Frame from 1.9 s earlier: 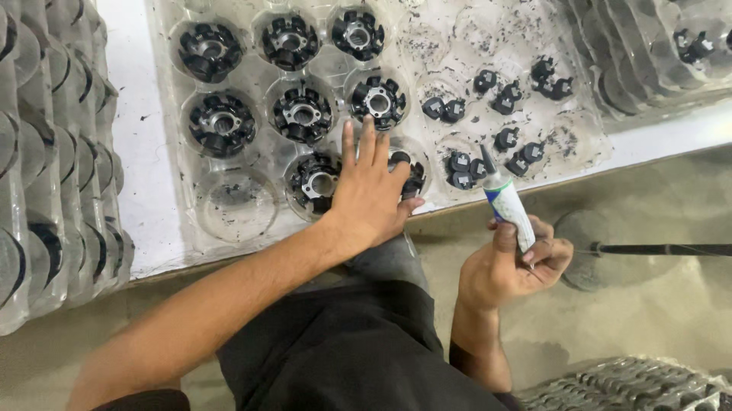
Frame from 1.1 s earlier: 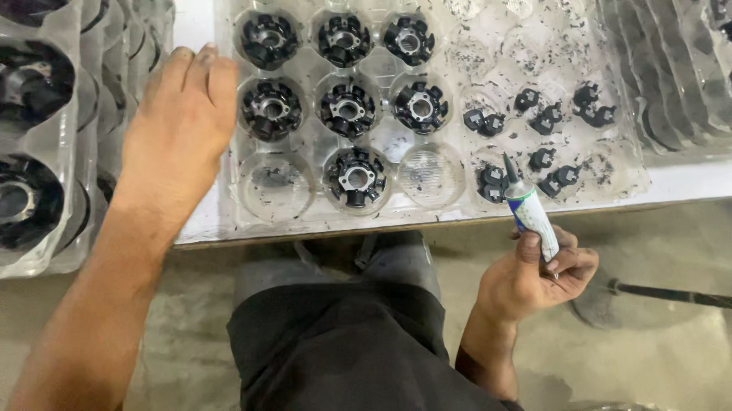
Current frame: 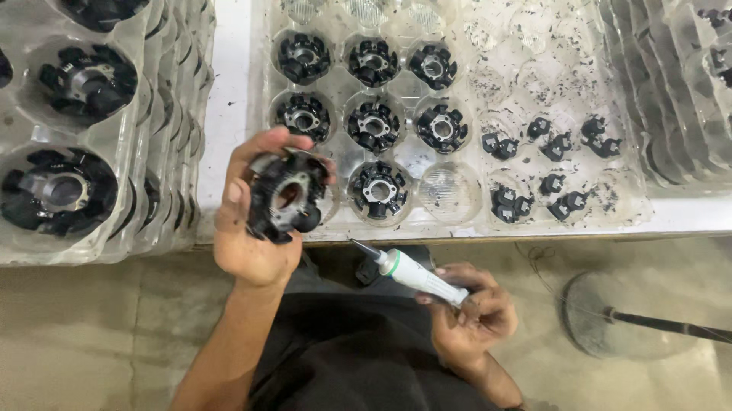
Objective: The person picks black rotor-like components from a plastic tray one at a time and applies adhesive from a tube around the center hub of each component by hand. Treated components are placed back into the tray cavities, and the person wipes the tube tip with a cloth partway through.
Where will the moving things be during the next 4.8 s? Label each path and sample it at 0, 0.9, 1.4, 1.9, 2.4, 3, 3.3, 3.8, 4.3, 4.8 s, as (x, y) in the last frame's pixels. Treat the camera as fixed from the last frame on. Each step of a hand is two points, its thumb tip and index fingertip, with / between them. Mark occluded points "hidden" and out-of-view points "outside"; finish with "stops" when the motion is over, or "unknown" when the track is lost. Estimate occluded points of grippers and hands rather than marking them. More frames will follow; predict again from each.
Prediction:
white and blue adhesive tube: (414, 274) (407, 278) (407, 278) (404, 276) (405, 268) (410, 261) (507, 262) (554, 279) (582, 280) (494, 257)
black rotor with metal hub: (286, 195) (337, 240) (336, 236) (317, 218) (323, 222) (330, 215) (394, 166) (448, 199) stops
black rotor with metal hub: (441, 128) (441, 128) (441, 128) (441, 128) (441, 128) (441, 128) (441, 128) (448, 121) (473, 164) (403, 206)
left hand: (232, 189)/(284, 148) (326, 234)/(350, 203) (310, 224)/(337, 197) (260, 206)/(298, 173) (273, 208)/(312, 180) (283, 194)/(323, 177) (368, 134)/(395, 132) (444, 157)/(450, 150) (483, 184)/(467, 160) (392, 239)/(377, 170)
right hand: (429, 285)/(468, 302) (430, 291)/(458, 322) (428, 290)/(455, 319) (427, 289)/(458, 316) (432, 281)/(457, 311) (431, 271)/(466, 307) (507, 272)/(544, 316) (557, 296)/(589, 335) (578, 297)/(594, 327) (498, 280)/(526, 289)

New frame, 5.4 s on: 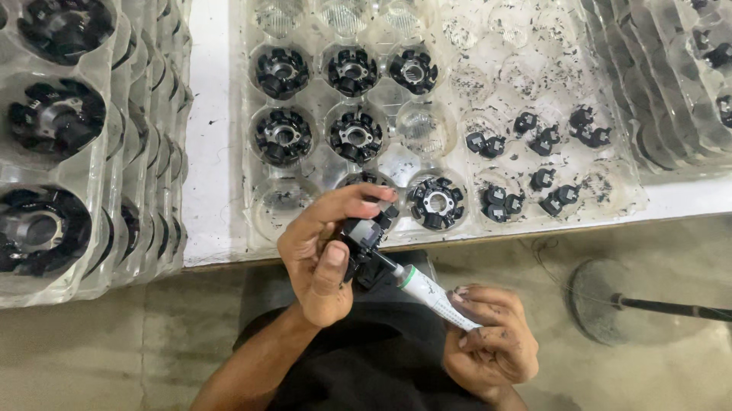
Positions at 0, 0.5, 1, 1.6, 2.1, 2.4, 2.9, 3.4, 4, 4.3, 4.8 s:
white and blue adhesive tube: (428, 292) (422, 289) (421, 288) (426, 284) (426, 283) (422, 282) (494, 273) (501, 275) (507, 278) (514, 258) (463, 259)
black rotor with metal hub: (364, 245) (354, 242) (350, 234) (341, 231) (342, 230) (343, 229) (390, 138) (431, 135) (425, 135) stops
black rotor with metal hub: (412, 72) (412, 72) (412, 72) (412, 72) (412, 72) (412, 72) (412, 72) (412, 72) (425, 65) (440, 190) (351, 178)
left hand: (340, 244)/(367, 214) (346, 241)/(369, 209) (331, 230)/(359, 204) (295, 220)/(332, 189) (298, 215)/(336, 196) (299, 211)/(337, 195) (367, 101)/(379, 102) (420, 115)/(429, 106) (448, 75)/(423, 66) (457, 228)/(423, 191) (304, 186)/(351, 140)
right hand: (456, 301)/(475, 337) (449, 305)/(472, 328) (447, 302)/(472, 332) (452, 299)/(477, 327) (451, 297)/(477, 327) (445, 296)/(473, 325) (495, 281)/(533, 322) (503, 285)/(536, 321) (507, 290)/(533, 322) (525, 278)/(543, 294) (467, 280)/(500, 289)

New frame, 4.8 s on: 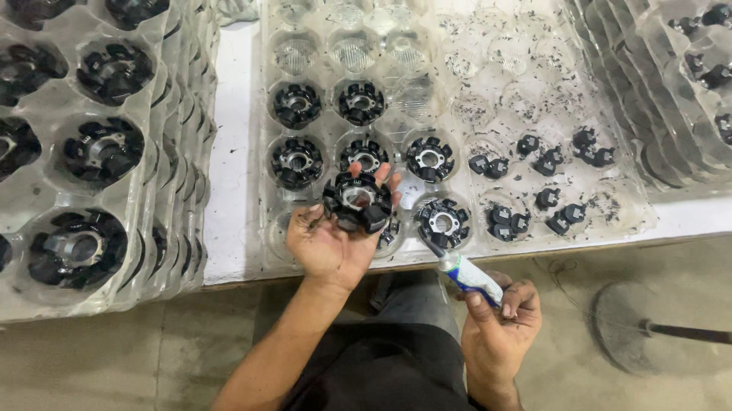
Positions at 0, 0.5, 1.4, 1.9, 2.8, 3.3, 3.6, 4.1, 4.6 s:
white and blue adhesive tube: (469, 276) (445, 303) (430, 302) (428, 299) (431, 293) (429, 293) (486, 285) (534, 200) (559, 105)
black rotor with metal hub: (358, 199) (357, 241) (364, 244) (361, 240) (356, 240) (356, 240) (361, 199) (410, 89) (426, 105)
left hand: (315, 207)/(358, 164) (319, 230)/(366, 205) (343, 238)/(374, 214) (337, 233)/(367, 212) (321, 222)/(353, 208) (320, 220)/(353, 210) (328, 177)/(358, 171) (400, 56)/(396, 60) (428, 102)/(426, 97)
right hand: (473, 297)/(506, 306) (454, 312)/(492, 341) (453, 314)/(477, 348) (451, 312)/(477, 346) (453, 305)/(476, 340) (452, 304)/(476, 337) (487, 297)/(520, 333) (541, 218)/(562, 236) (571, 125)/(564, 122)

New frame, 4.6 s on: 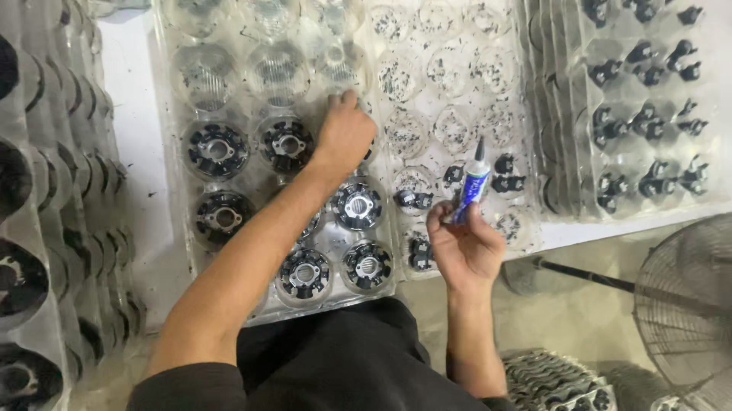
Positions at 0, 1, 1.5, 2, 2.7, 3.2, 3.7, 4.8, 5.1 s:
white and blue adhesive tube: (471, 186) (335, 51) (394, 38) (520, 34) outside outside (187, 246) outside outside
black rotor with metal hub: (367, 266) (366, 263) (392, 275) (499, 230) (510, 225) (518, 221) stops
black rotor with metal hub: (358, 205) (355, 203) (391, 210) (502, 178) (513, 171) stops
black rotor with metal hub: (359, 139) (346, 139) (394, 137) (505, 122) stops
clear plastic tray of rotors: (287, 146) (286, 144) (333, 137) (452, 114) (465, 116) stops
grey cloth rag: hidden hidden hidden outside outside (140, 7) (93, 270) outside outside
left hand: (361, 133)/(359, 127) (297, 297)/(271, 303) (323, 299)/(305, 299) (455, 255)/(443, 254) (220, 276)/(215, 266) (209, 273)/(202, 264) (196, 346)/(143, 347) outside outside
right hand: (477, 212)/(473, 201) (340, 56)/(336, 44) (412, 34)/(404, 28) (530, 36)/(529, 23) outside outside (143, 230)/(130, 207) outside outside

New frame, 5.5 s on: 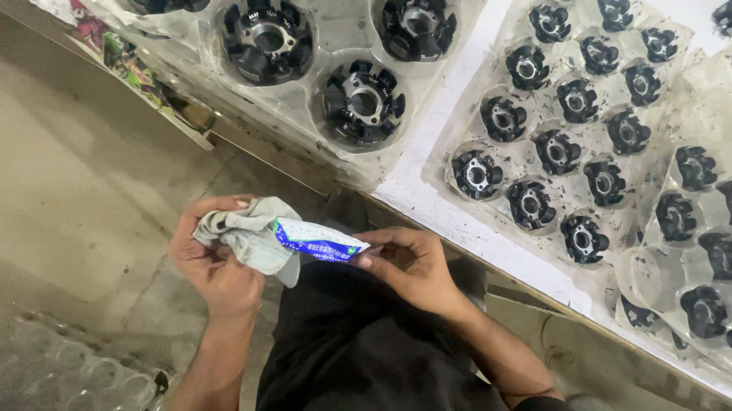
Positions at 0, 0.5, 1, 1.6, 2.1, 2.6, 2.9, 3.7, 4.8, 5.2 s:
white and blue adhesive tube: (315, 240) (333, 241) (340, 244) (357, 251) (363, 255) (343, 253) (345, 260) stops
grey cloth rag: (252, 234) (255, 239) (272, 213) (323, 248) (344, 252) (299, 224) (309, 224) (310, 228) stops
left hand: (252, 224)/(240, 212) (227, 234)/(225, 210) (247, 222)/(263, 212) (317, 261)/(300, 239) (334, 254)/(341, 235) (304, 219)/(291, 199) (313, 218)/(306, 197) (311, 219)/(313, 204) (310, 227)/(304, 201) (309, 226)/(307, 202)
right hand: (363, 260)/(355, 237) (396, 266)/(402, 247) (393, 265)/(386, 246) (393, 249)/(381, 233) (396, 249)/(381, 239) (387, 276)/(367, 251) (375, 284)/(374, 289) (357, 300)/(356, 300) (360, 292)/(353, 293) (352, 291)/(345, 294)

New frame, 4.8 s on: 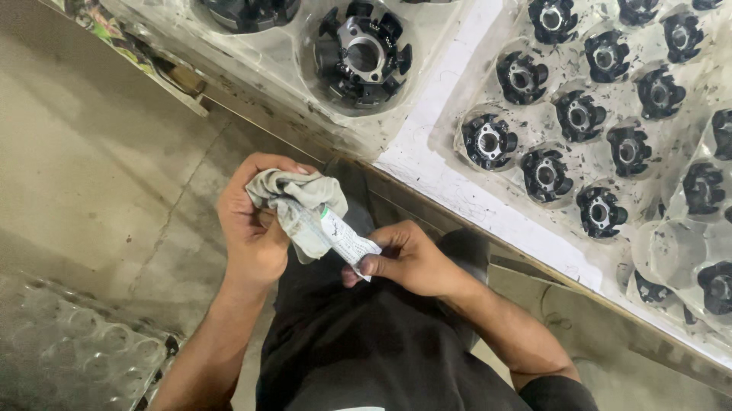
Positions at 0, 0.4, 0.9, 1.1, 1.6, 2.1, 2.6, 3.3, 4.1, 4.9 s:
white and blue adhesive tube: (344, 237) (341, 239) (346, 240) (344, 238) (334, 239) (339, 247) (330, 242) (346, 293) (342, 218) (330, 208)
grey cloth rag: (295, 205) (300, 204) (298, 210) (296, 207) (287, 193) (302, 183) (276, 182) (317, 217) (269, 227) (259, 236)
left hand: (303, 202)/(297, 172) (303, 201)/(300, 174) (307, 203)/(298, 176) (305, 207)/(295, 176) (277, 192)/(274, 154) (286, 179)/(288, 149) (275, 177)/(269, 144) (309, 201)/(319, 183) (262, 229)/(259, 209) (237, 224)/(226, 186)
right hand: (361, 269)/(353, 269) (352, 268)/(344, 271) (368, 248)/(353, 272) (368, 248)/(354, 267) (369, 286)/(370, 266) (371, 305)/(379, 302) (376, 280)/(370, 283) (357, 377)/(336, 351) (360, 239)/(357, 200) (351, 221)/(353, 195)

